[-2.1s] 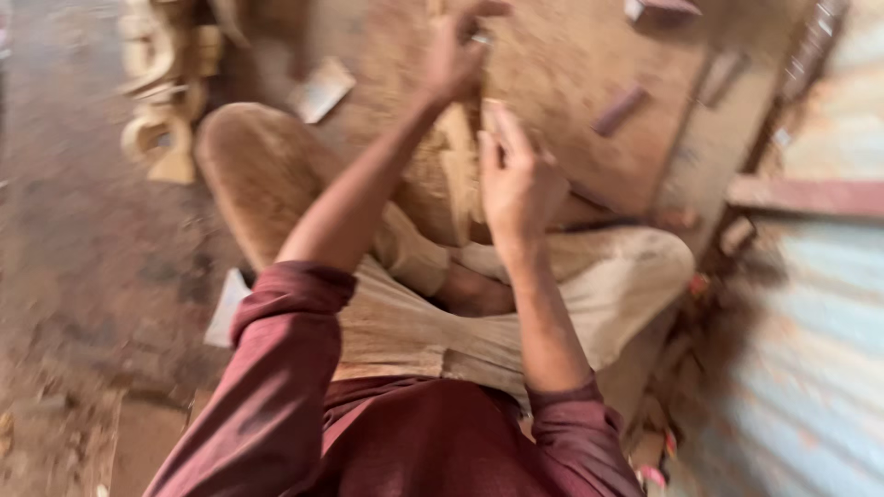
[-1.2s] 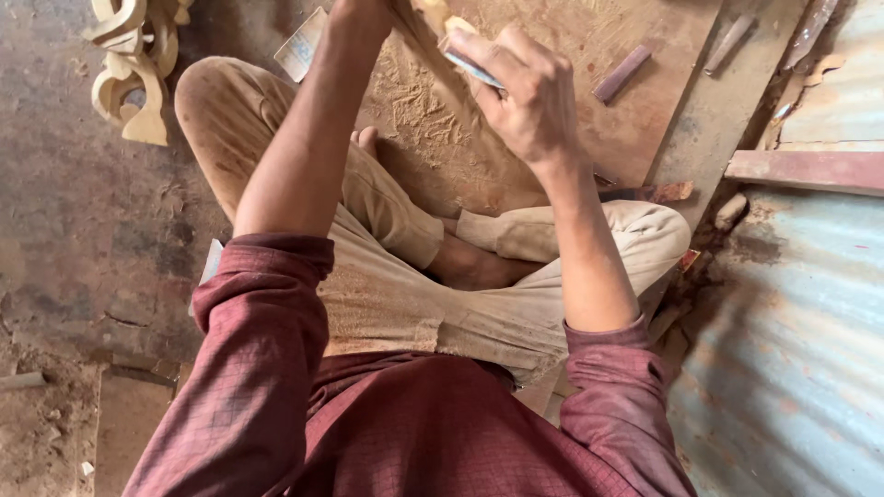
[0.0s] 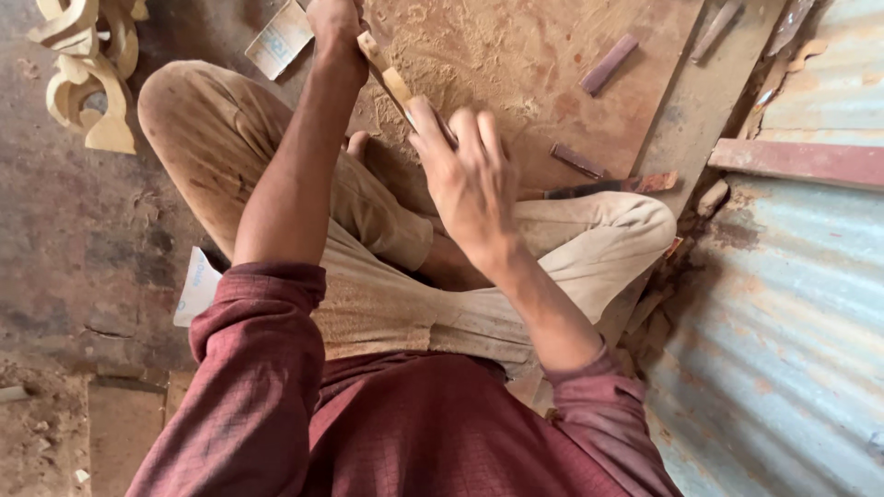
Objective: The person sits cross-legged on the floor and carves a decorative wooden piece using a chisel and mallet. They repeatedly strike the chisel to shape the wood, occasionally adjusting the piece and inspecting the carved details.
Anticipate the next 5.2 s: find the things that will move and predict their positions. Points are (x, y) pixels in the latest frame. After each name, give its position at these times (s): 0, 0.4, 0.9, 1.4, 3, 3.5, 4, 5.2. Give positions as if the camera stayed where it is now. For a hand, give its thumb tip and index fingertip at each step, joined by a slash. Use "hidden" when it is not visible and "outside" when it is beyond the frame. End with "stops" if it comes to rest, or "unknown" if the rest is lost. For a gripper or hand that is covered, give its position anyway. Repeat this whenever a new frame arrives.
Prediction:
carved wooden scroll panel: (401, 97) (416, 103) (416, 102) (393, 84) hidden hidden hidden (428, 90)
folded maroon sandpaper strip: (442, 130) (447, 134) (449, 133) (432, 126) (449, 144) (453, 119) (483, 167) (477, 128)
right hand: (411, 132)/(411, 95) (457, 142)/(448, 118) (447, 116)/(452, 128) (432, 95)/(450, 126) (441, 108)/(465, 137) (452, 103)/(471, 132) (474, 110)/(487, 138) (476, 102)/(488, 132)

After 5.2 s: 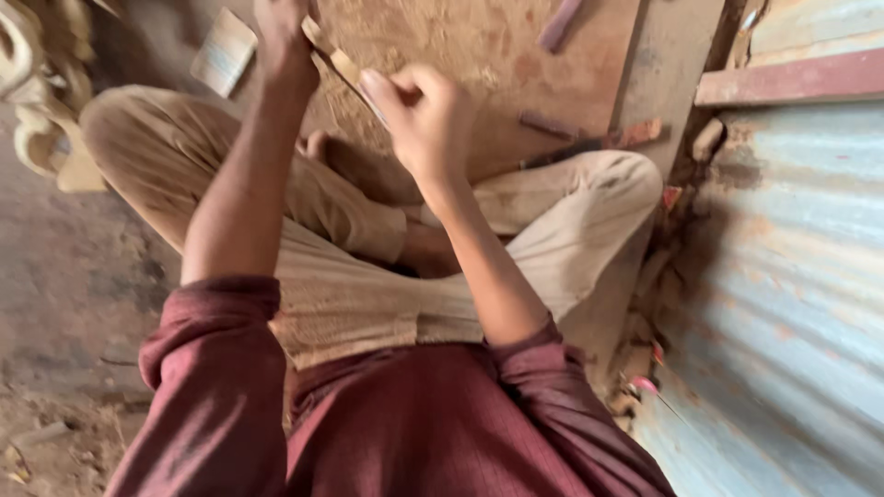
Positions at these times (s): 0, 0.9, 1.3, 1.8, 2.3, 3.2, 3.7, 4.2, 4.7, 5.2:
carved wooden scroll panel: (354, 80) (375, 103) (370, 96) (369, 95) (359, 92) (346, 63) (339, 66) (339, 69) (352, 81) (343, 67)
folded maroon sandpaper strip: (376, 105) (428, 164) (411, 126) (427, 113) (379, 133) hidden hidden hidden hidden hidden
left hand: outside outside outside outside (307, 2)/outside outside outside outside stops
right hand: (367, 79)/(389, 107) (426, 120)/(439, 124) (446, 62)/(436, 64) (422, 114)/(423, 73) (379, 151)/(378, 116) (377, 108)/(368, 79) (364, 103)/(354, 63) (366, 111)/(365, 95) stops

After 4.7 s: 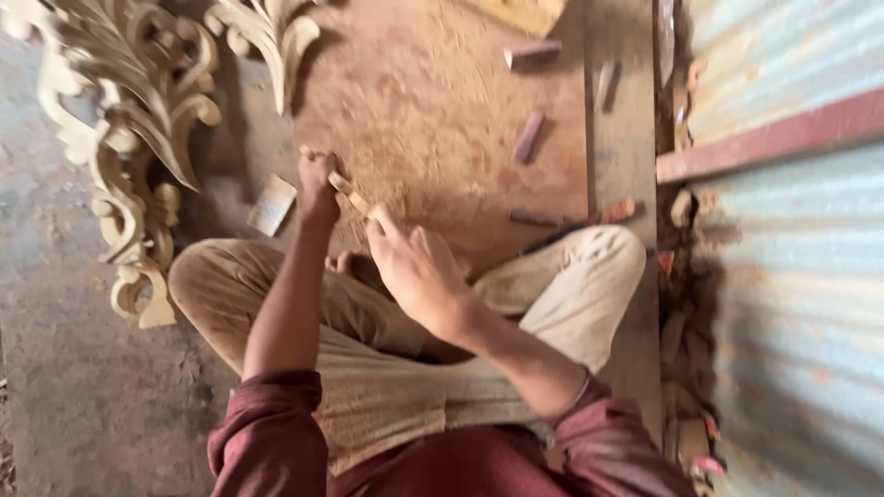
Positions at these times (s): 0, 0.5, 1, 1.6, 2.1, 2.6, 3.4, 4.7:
left hand: (336, 155)/(341, 157) (337, 154)/(337, 152) (338, 150)/(336, 149) (339, 151)/(339, 150) (336, 152)/(342, 154) (340, 152)/(342, 152) (339, 153)/(339, 152) (338, 135)/(334, 132)
right hand: (386, 231)/(381, 219) (386, 227)/(382, 216) (387, 225)/(374, 210) (390, 222)/(383, 217) (391, 223)/(368, 197) (392, 231)/(377, 207) stops

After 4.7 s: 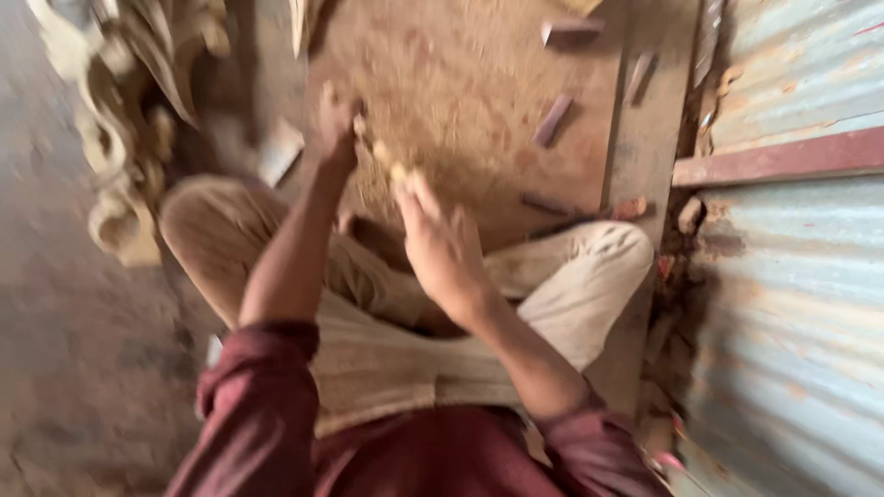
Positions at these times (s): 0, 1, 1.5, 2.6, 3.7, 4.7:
folded maroon sandpaper strip: hidden (388, 171) hidden (406, 192) (395, 173) hidden
left hand: (361, 88)/(355, 84) (363, 93)/(357, 92) (363, 88)/(353, 82) (364, 87)/(359, 84) (366, 96)/(366, 100) (364, 99)/(365, 101)

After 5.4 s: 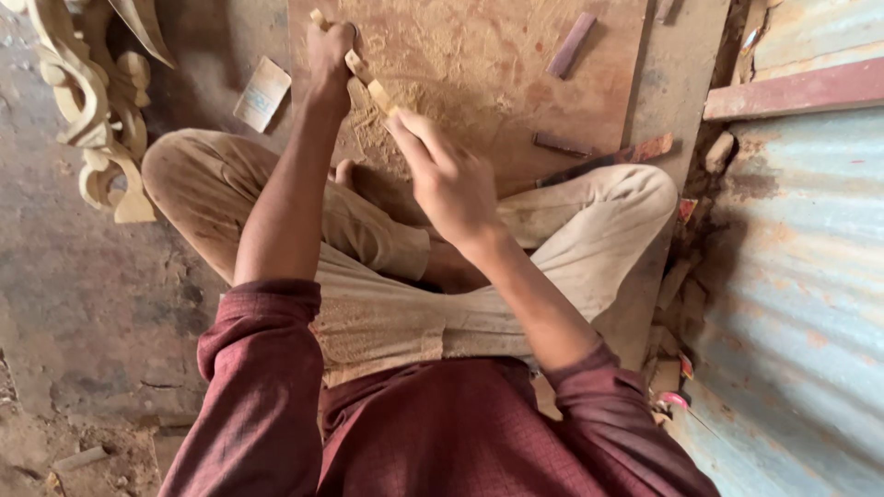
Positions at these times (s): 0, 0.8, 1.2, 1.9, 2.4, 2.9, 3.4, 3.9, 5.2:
carved wooden scroll panel: (383, 101) (374, 91) (379, 91) (380, 97) (377, 99) (380, 99) (378, 97) (379, 94) (400, 125)
right hand: (419, 146)/(400, 120) (407, 134)/(394, 110) (411, 137)/(397, 107) (407, 142)/(398, 118) (407, 152)/(396, 120) (409, 153)/(395, 116) (411, 153)/(394, 114) (403, 146)/(395, 113) (473, 192)/(457, 167)

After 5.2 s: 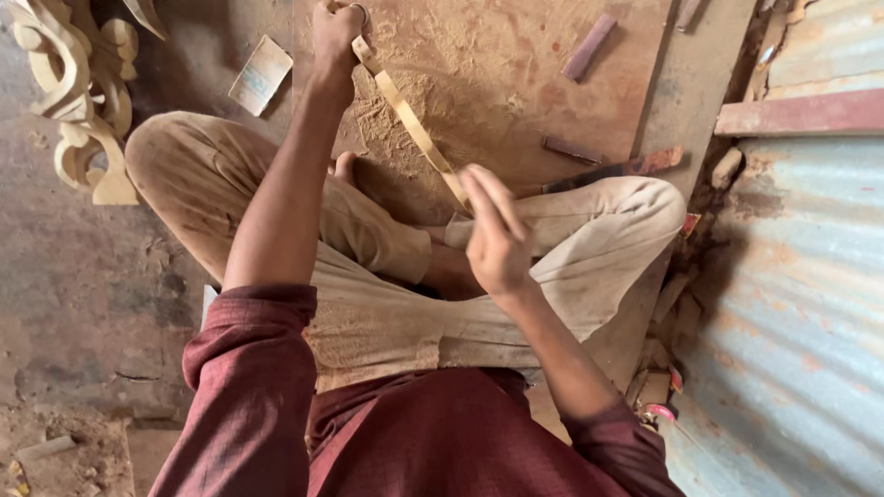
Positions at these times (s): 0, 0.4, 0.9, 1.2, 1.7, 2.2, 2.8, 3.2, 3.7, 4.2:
carved wooden scroll panel: (407, 121) (404, 121) (381, 140) (383, 159) (376, 137) (379, 139) (388, 118) (392, 117) (390, 125) (414, 124)
folded maroon sandpaper strip: (466, 191) (490, 203) (464, 211) (453, 185) hidden hidden hidden hidden hidden (507, 126)
left hand: (362, 15)/(365, 12) (360, 12)/(366, 14) (313, 55)/(335, 31) (349, 152)/(388, 123) (464, 289)/(475, 253) (449, 255)/(452, 230) (365, 164)/(345, 107) (357, 160)/(346, 93) (394, 174)/(375, 116) (390, 105)/(395, 100)
right hand: (484, 201)/(469, 174) (470, 216)/(495, 182) (446, 220)/(464, 182) (446, 204)/(462, 178) (439, 192)/(455, 184) (443, 189)/(454, 179) (440, 187)/(457, 174) (438, 188)/(455, 176) (443, 189)/(451, 173) (498, 136)/(523, 110)

